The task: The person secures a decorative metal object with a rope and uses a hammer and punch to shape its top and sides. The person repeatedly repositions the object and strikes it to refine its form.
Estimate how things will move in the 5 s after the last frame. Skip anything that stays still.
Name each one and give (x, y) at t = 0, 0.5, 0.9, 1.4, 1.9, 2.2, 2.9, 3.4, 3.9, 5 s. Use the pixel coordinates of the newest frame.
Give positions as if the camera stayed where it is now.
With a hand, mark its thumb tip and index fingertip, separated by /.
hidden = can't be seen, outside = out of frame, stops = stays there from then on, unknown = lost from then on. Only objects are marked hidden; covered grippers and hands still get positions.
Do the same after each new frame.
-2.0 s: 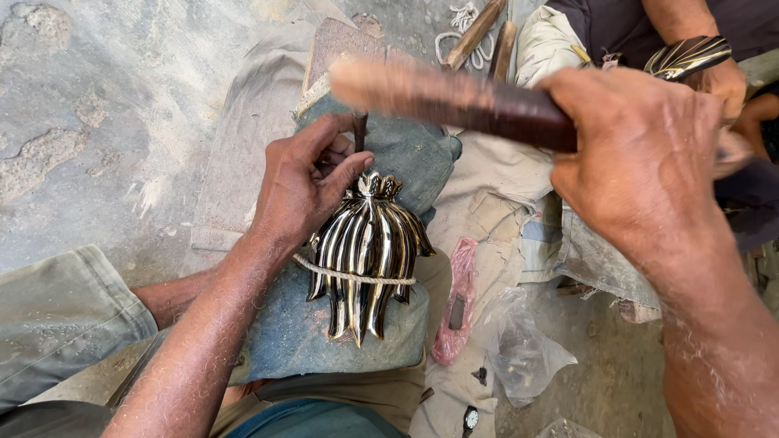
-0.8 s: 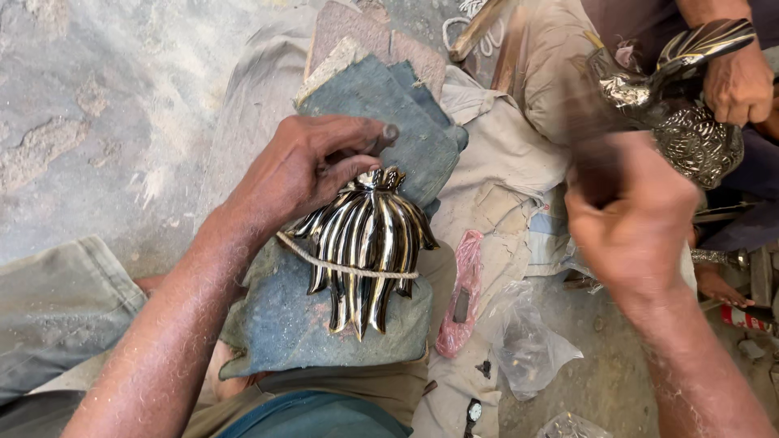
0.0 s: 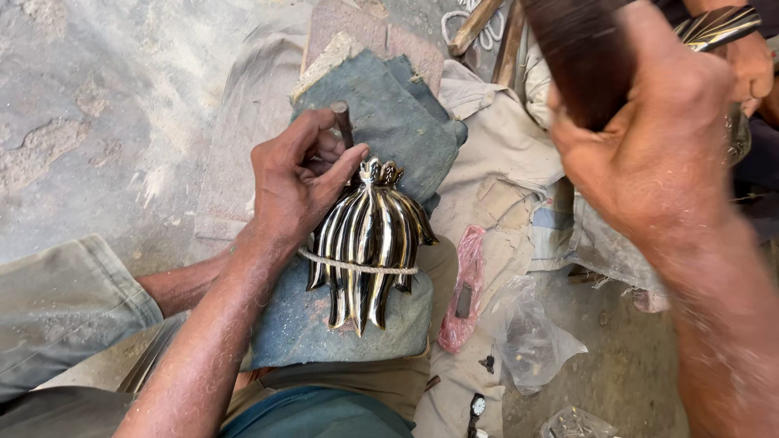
wooden mallet stick: (582, 55) (549, 104) (495, 141) (494, 105) (507, 118) (515, 204) (429, 385) hidden hidden hidden
metal punch: (344, 128) (366, 139) (358, 140) (339, 130) (348, 141) (271, 117) (276, 260) hidden hidden hidden
white rope: (357, 266) (357, 266) (357, 266) (357, 266) (357, 266) (357, 266) (360, 278) (308, 317) (302, 295) (381, 274)
left hand: (361, 153)/(344, 123) (370, 166)/(366, 128) (371, 165)/(369, 131) (358, 154)/(343, 129) (360, 164)/(355, 127) (291, 155)/(279, 132) (277, 263)/(270, 217) (330, 377)/(342, 348) (319, 370)/(343, 327) (323, 289)/(324, 266)
right hand: (547, 103)/(540, 67) (561, 171)/(560, 135) (560, 182)/(563, 140) (558, 132)/(546, 97) (559, 132)/(569, 112) (482, 249)/(496, 232) (432, 221)/(426, 201) (423, 172)/(418, 171) (385, 314)/(391, 307) (428, 255)/(433, 243)

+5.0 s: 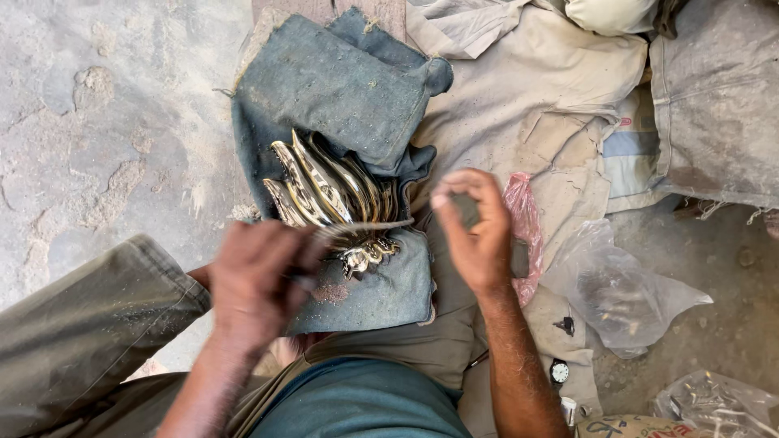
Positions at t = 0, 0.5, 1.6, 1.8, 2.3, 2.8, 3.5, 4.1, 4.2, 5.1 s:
wooden mallet stick: hidden hidden (496, 265) (550, 247) (493, 239) (493, 230) (529, 212) (534, 195) (483, 215) (520, 199)
metal punch: hidden (246, 209) (428, 215) (433, 207) (436, 204) (434, 203) (423, 201) (419, 198) (420, 197) (413, 197)
brass lotus-shaped ornament: (338, 198) (327, 209) (326, 169) stops
white rope: (355, 226) (327, 200) (310, 177) stops
left hand: (319, 250)/(314, 227) (277, 192)/(273, 163) (421, 231)/(442, 202) (409, 226)/(429, 193) (412, 227)/(445, 192) (402, 224)/(444, 187) (403, 223)/(430, 185) (400, 224)/(423, 187) (399, 222)/(419, 184) (394, 229)/(413, 186)
right hand: (440, 202)/(447, 187) (387, 218)/(387, 195) (445, 300)/(460, 267) (481, 285)/(507, 265) (504, 275)/(505, 253) (502, 272)/(503, 240) (494, 258)/(502, 230) (500, 244)/(507, 212) (499, 254)/(498, 234) (502, 245)/(503, 212)

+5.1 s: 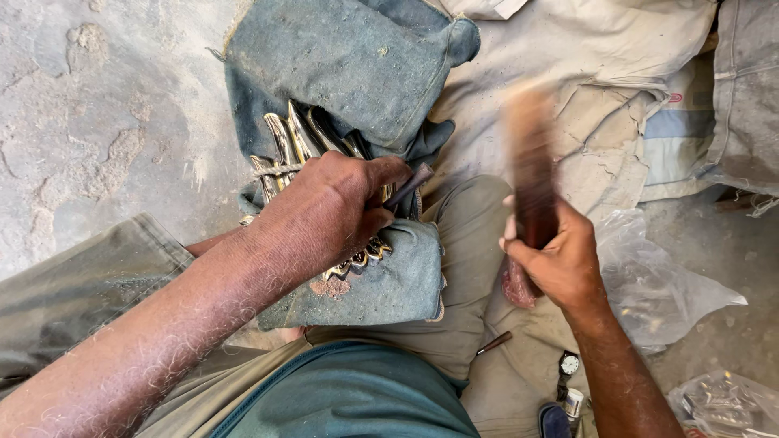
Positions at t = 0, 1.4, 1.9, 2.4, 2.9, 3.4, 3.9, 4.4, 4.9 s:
wooden mallet stick: (532, 189) (496, 173) (571, 137) (517, 186) (545, 135) (570, 144) (527, 161) (577, 113) (492, 188)
metal punch: (408, 186) (401, 192) (392, 182) (381, 185) (373, 181) (367, 184) (360, 189) (357, 182) (345, 191)
left hand: (385, 223)/(409, 174) (382, 220)/(401, 178) (376, 220)/(388, 173) (369, 221)/(374, 178) (361, 215)/(373, 170) (354, 217)/(366, 166) (348, 220)/(361, 170) (341, 221)/(349, 176) (339, 222)/(343, 188)
right hand: (508, 239)/(512, 202) (530, 228)/(522, 196) (518, 214)/(529, 175) (551, 222)/(549, 194) (535, 219)/(549, 191) (562, 218)/(569, 195) (564, 224)/(555, 184) (545, 211)/(560, 180) (578, 218)/(554, 181)

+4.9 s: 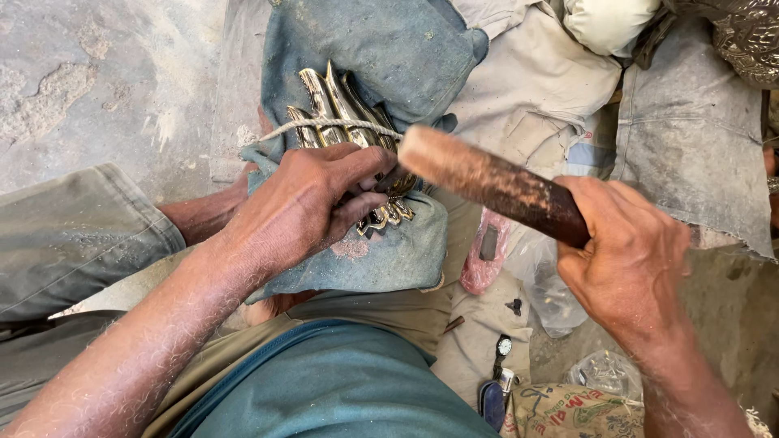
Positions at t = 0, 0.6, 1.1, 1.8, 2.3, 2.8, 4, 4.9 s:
wooden mallet stick: (502, 189) (678, 188) (502, 224) (456, 290) (428, 329) stops
metal punch: (387, 174) (391, 186) (383, 210) (264, 111) (306, 234) (351, 304) (354, 300) (319, 227)
brass lotus-shaped ornament: (348, 136) (348, 136) (348, 136) (348, 136) (348, 136) (345, 136) (363, 155) (368, 146)
white rope: (336, 122) (336, 122) (336, 122) (350, 137) (377, 194) (405, 203) (378, 243) (381, 212)
left hand: (375, 203)/(386, 171) (373, 210)/(386, 181) (362, 215)/(381, 199) (281, 122)/(269, 114) (335, 218)/(319, 216) (347, 301)/(361, 279) (350, 292)/(371, 247) (323, 241)/(332, 211)
right hand: (567, 218)/(554, 187) (569, 222)/(603, 192) (522, 254)/(547, 235) (397, 281)/(412, 259) (423, 210)/(429, 187) (285, 167)/(270, 137) (401, 173)/(417, 158) (399, 213)/(433, 189)

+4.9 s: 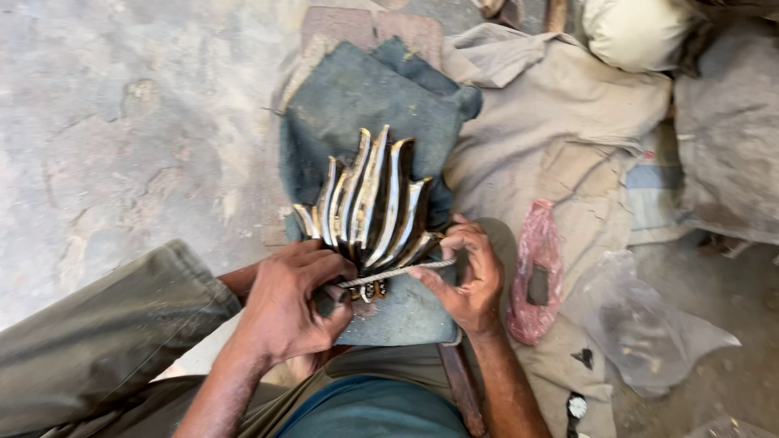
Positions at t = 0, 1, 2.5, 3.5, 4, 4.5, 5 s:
wooden mallet stick: (460, 387) (460, 387) (460, 387) (611, 337) (593, 325) (552, 318) (549, 304)
metal punch: (333, 292) (310, 213) (311, 232) (461, 274) (460, 281) (456, 277) (452, 274)
white rope: (387, 274) (372, 190) stops
left hand: (338, 305)/(345, 276) (333, 202)/(333, 171) (323, 247)/(329, 232) (445, 285)/(475, 262) (432, 279)/(463, 271) (434, 286)/(464, 272) (436, 288)/(464, 264)
right hand: (412, 271)/(444, 244) (426, 192)/(431, 170) (460, 246)/(459, 233) (519, 366)/(541, 355) (536, 350)/(559, 333) (525, 346)/(540, 330) (524, 340)/(546, 324)

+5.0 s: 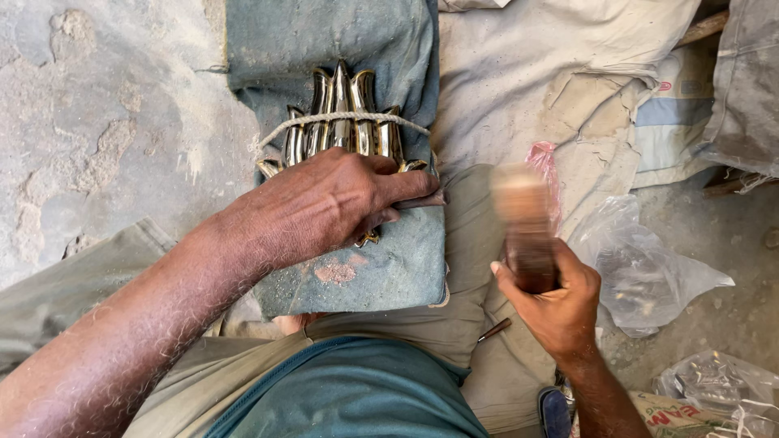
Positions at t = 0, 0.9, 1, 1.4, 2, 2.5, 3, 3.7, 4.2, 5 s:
wooden mallet stick: (526, 234) (564, 225) (517, 220) (518, 225) (514, 215) (587, 200) (512, 217) (576, 184) (561, 161) (561, 132)
metal punch: (419, 201) (411, 202) (408, 200) (411, 200) (407, 195) (401, 193) (393, 193) (377, 183) (375, 183) (357, 183)
left hand: (401, 216)/(432, 190) (393, 219)/(436, 188) (394, 219)/(432, 187) (391, 220)/(428, 183) (386, 218)/(417, 182) (384, 220)/(413, 180) (378, 216)/(405, 178) (365, 216)/(392, 163) (361, 217)/(383, 165) (353, 213)/(369, 161)
right hand: (500, 271)/(523, 255) (504, 265)/(524, 254) (500, 266)/(522, 244) (505, 262)/(524, 246) (507, 263)/(524, 241) (515, 248)/(531, 246) (524, 264)/(541, 248) (533, 245)/(559, 227) (545, 243)/(572, 219) (545, 234)/(576, 215)

